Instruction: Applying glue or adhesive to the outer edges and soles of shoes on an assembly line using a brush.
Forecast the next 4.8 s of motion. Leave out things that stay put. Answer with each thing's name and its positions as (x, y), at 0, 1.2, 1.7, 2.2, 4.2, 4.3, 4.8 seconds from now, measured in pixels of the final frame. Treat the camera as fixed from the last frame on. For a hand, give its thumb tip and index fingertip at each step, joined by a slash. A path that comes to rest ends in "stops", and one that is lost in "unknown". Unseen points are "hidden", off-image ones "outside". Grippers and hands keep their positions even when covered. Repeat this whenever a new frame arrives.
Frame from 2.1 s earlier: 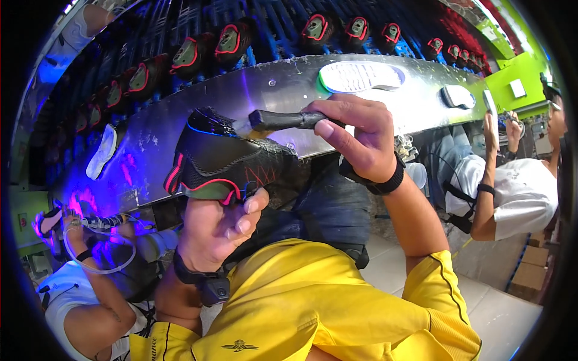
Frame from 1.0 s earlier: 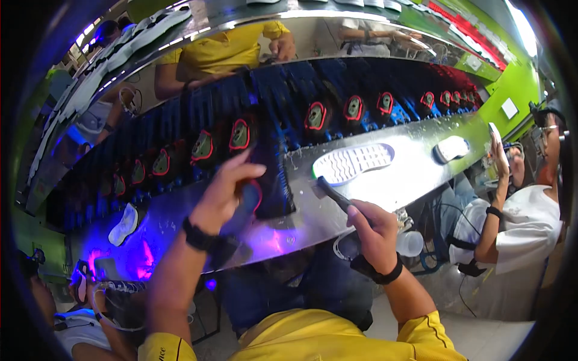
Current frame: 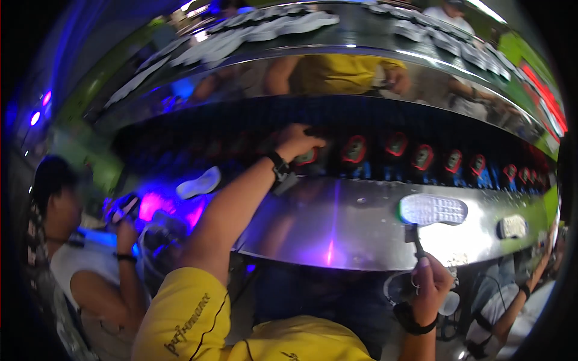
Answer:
black-handled glue brush: (417, 245) (312, 243) (306, 254) (303, 278) (311, 246) (310, 247) (294, 261)
black shoe upper with red trim: (307, 151) (269, 267) (269, 269) (272, 266) (271, 244) stops
left hand: (322, 144)/(310, 132) (280, 275)/(269, 254) (278, 274)/(266, 255) (282, 273)/(271, 248) (277, 251)/(269, 221) stops
right hand: (421, 262)/(417, 256) (321, 255)/(321, 256) (316, 268)/(318, 265) (313, 293)/(312, 287) (326, 262)/(315, 261) (324, 263)/(313, 261) (312, 277)/(312, 263)

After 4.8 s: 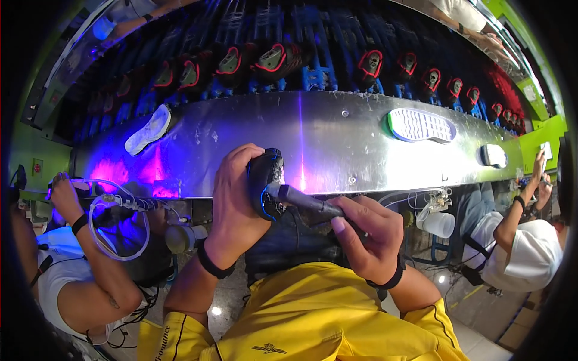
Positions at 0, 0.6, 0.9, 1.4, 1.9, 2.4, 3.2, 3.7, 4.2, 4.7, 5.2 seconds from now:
black-handled glue brush: (307, 202) (315, 146) (320, 144) (332, 157) (328, 189) (341, 169) (344, 138) (350, 157) (352, 142) (397, 149) (400, 158)
black shoe upper with red trim: (266, 183) (264, 160) (279, 177) (282, 186) (267, 173) (270, 163) (278, 161) (281, 167) (298, 171) (353, 61) (356, 65)
black shoe upper with red trim: (231, 63) (231, 63) (231, 63) (231, 63) (231, 63) (231, 63) (231, 63) (231, 63) (231, 63) (248, 64) (255, 64)
left hand: (276, 189)/(260, 153) (270, 187)/(239, 123) (279, 205)/(261, 137) (279, 209)/(260, 142) (256, 171)/(254, 131) (252, 140)/(264, 135) (252, 157)/(288, 179) (261, 170)/(295, 191) (265, 153)/(302, 159) (356, 63)/(352, 43) (276, 61)/(275, 49)
right hand: (335, 220)/(332, 201) (332, 163)/(317, 168) (338, 166)/(332, 162) (354, 179)/(354, 165) (356, 203)/(353, 191) (378, 186)/(376, 168) (379, 153)/(378, 131) (372, 167)/(370, 150) (370, 159)/(370, 156) (405, 167)/(403, 164) (405, 174)/(402, 170)

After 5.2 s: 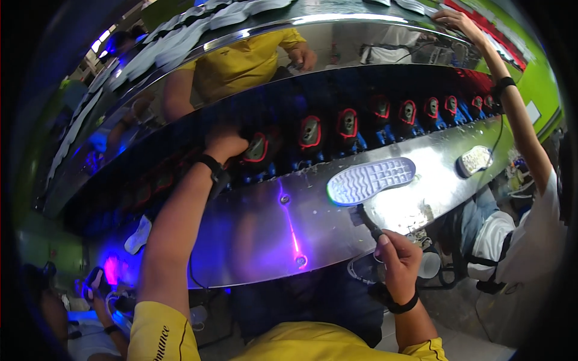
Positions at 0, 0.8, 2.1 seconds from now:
black-handled glue brush: (370, 225) (304, 251) (246, 270)
black shoe upper with red trim: (221, 153) (192, 233) (220, 295)
left hand: (242, 142)/(239, 128) (202, 252)/(185, 221) (230, 299)/(204, 288)
right hand: (378, 240)/(374, 235) (318, 267)/(319, 256) (262, 282)/(263, 277)

